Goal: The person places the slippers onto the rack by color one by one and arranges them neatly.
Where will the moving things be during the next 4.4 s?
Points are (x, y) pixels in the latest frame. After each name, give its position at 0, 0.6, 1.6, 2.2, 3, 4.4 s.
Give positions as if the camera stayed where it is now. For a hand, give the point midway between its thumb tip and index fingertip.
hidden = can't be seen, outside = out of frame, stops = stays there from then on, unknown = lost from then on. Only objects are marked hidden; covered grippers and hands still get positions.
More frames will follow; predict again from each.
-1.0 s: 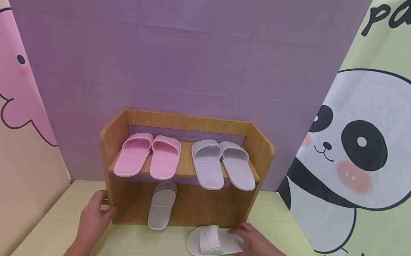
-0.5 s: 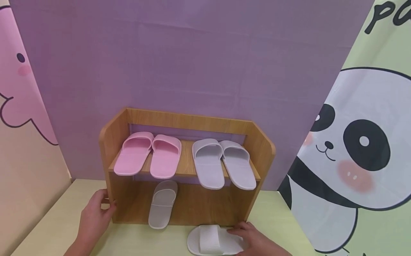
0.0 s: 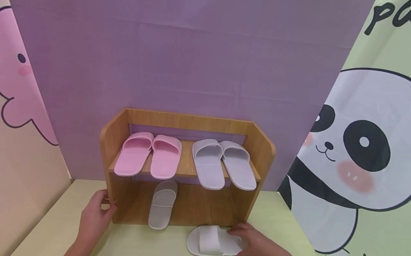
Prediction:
white slipper: (216, 241) (213, 236) (212, 207) (210, 203) (199, 201) (191, 202)
right hand: (236, 240) (236, 236) (230, 216) (224, 213) (212, 210) (200, 207)

